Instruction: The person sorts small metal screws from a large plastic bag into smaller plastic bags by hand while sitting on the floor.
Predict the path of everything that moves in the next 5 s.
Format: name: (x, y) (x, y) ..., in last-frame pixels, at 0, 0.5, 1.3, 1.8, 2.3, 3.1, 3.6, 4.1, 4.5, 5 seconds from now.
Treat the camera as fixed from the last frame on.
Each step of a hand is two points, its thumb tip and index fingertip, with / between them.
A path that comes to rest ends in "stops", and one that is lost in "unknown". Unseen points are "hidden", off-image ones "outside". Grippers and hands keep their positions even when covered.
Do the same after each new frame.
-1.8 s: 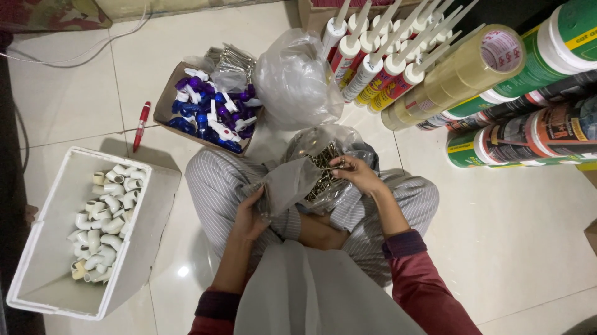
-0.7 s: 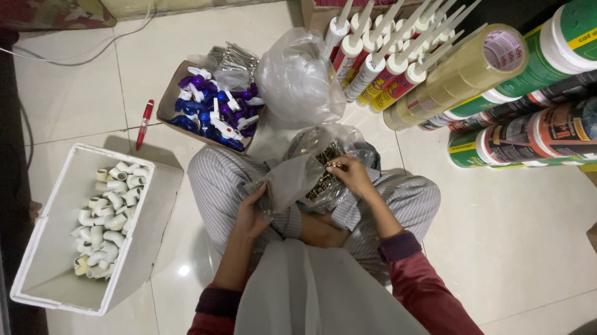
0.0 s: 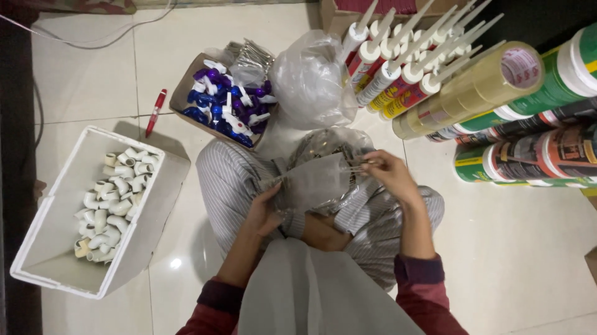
small clear plastic bag: (311, 183) (320, 188) (319, 197) (321, 195) (322, 197) (319, 193) (299, 185) (282, 200) stops
bunch of metal screws: (357, 167) (371, 185) hidden hidden hidden hidden hidden hidden hidden hidden
left hand: (280, 185)/(290, 181) (293, 185)/(304, 179) (317, 192)/(312, 183) (320, 186)/(317, 182) (317, 191)/(321, 183) (311, 208)/(325, 190) (290, 192)/(282, 181) (275, 190)/(287, 178) (277, 191)/(287, 179) (275, 195)/(285, 182)
right hand: (362, 171)/(361, 158) (385, 191)/(381, 177) (342, 200)/(333, 191) (344, 204)/(326, 186) (334, 198)/(337, 197) (348, 196)/(337, 192) (351, 156)/(362, 170) (325, 192)/(326, 176) (325, 186)/(321, 179) (329, 166)/(327, 167)

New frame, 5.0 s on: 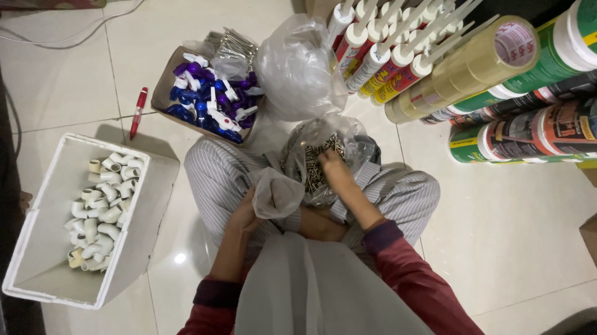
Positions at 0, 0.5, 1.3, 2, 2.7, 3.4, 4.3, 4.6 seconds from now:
small clear plastic bag: (276, 194) (281, 194) (283, 189) (299, 176) (309, 179) (309, 179) (307, 175) (305, 176)
bunch of metal screws: hidden hidden (347, 148) (369, 170) (326, 168) hidden hidden hidden
left hand: (268, 191)/(277, 177) (270, 193)/(277, 178) (273, 195)/(279, 179) (286, 178)/(280, 169) (298, 180)/(297, 163) (303, 173)/(300, 166) (298, 174)/(305, 163) (303, 178)/(310, 167)
right hand: (321, 158)/(319, 158) (326, 168)/(325, 162) (343, 153)/(344, 144) (381, 177)/(376, 165) (335, 181)/(331, 166) (323, 185)/(327, 176) (321, 167)/(326, 171) (309, 168)/(321, 172)

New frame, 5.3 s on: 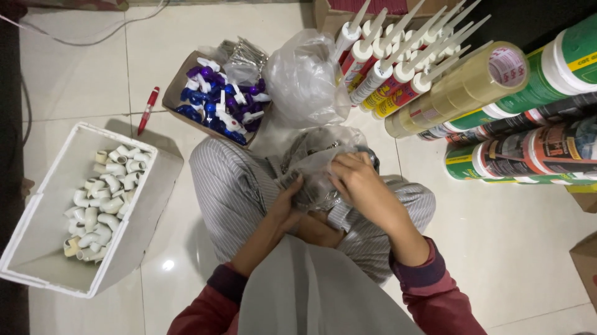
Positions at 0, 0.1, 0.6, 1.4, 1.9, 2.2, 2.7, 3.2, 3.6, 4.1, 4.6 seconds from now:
small clear plastic bag: (312, 174) (310, 177) (312, 179) (313, 182) (313, 179) (302, 179) (279, 192) (282, 186) (281, 186) (274, 187) (283, 185)
bunch of metal screws: hidden hidden hidden hidden hidden hidden hidden hidden hidden (328, 171) (337, 155)
left hand: (305, 174)/(308, 167) (303, 173)/(307, 166) (302, 174)/(311, 169) (302, 172)/(306, 162) (299, 180)/(299, 169) (291, 177)/(294, 176) (270, 192)/(275, 174) (271, 185)/(280, 179) (265, 188)/(270, 177) (259, 189)/(262, 178) (269, 187)/(273, 174)
right hand: (329, 178)/(329, 180) (330, 184)/(330, 190) (332, 183)/(330, 189) (322, 179)/(315, 184) (336, 191)/(332, 173) (336, 179)/(335, 161) (306, 189)/(305, 174) (305, 183)/(306, 176) (308, 187)/(309, 181) (323, 176)/(324, 169) (343, 163)/(336, 155)

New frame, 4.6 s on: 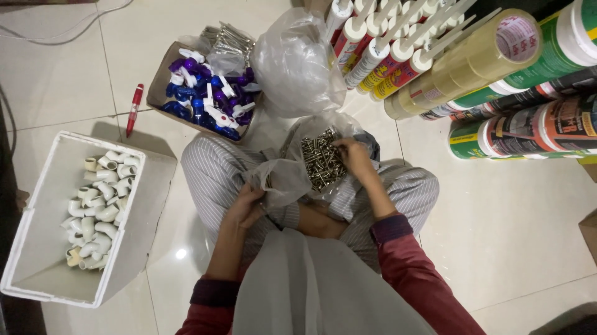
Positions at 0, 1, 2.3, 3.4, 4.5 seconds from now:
bunch of metal screws: (334, 146) (340, 161) (329, 146) hidden (334, 148)
right hand: (340, 154)/(332, 146) (337, 171)/(334, 161) (325, 151)/(321, 145) (327, 162)/(326, 148) (329, 153)/(328, 151)

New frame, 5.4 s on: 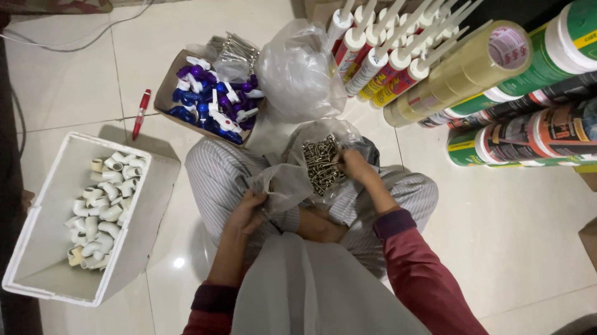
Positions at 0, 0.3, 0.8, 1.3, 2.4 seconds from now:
small clear plastic bag: (282, 187) (281, 187) (291, 181) (317, 181) (312, 188)
bunch of metal screws: (337, 163) (341, 160) (351, 149) (359, 168) hidden
left hand: (266, 190)/(271, 178) (267, 191)/(269, 180) (268, 188)/(274, 183) (289, 183)/(298, 172) (303, 185)/(304, 172)
right hand: (334, 167)/(334, 162) (341, 165)/(340, 160) (349, 152)/(341, 147) (355, 175)/(346, 170) (311, 188)/(311, 178)

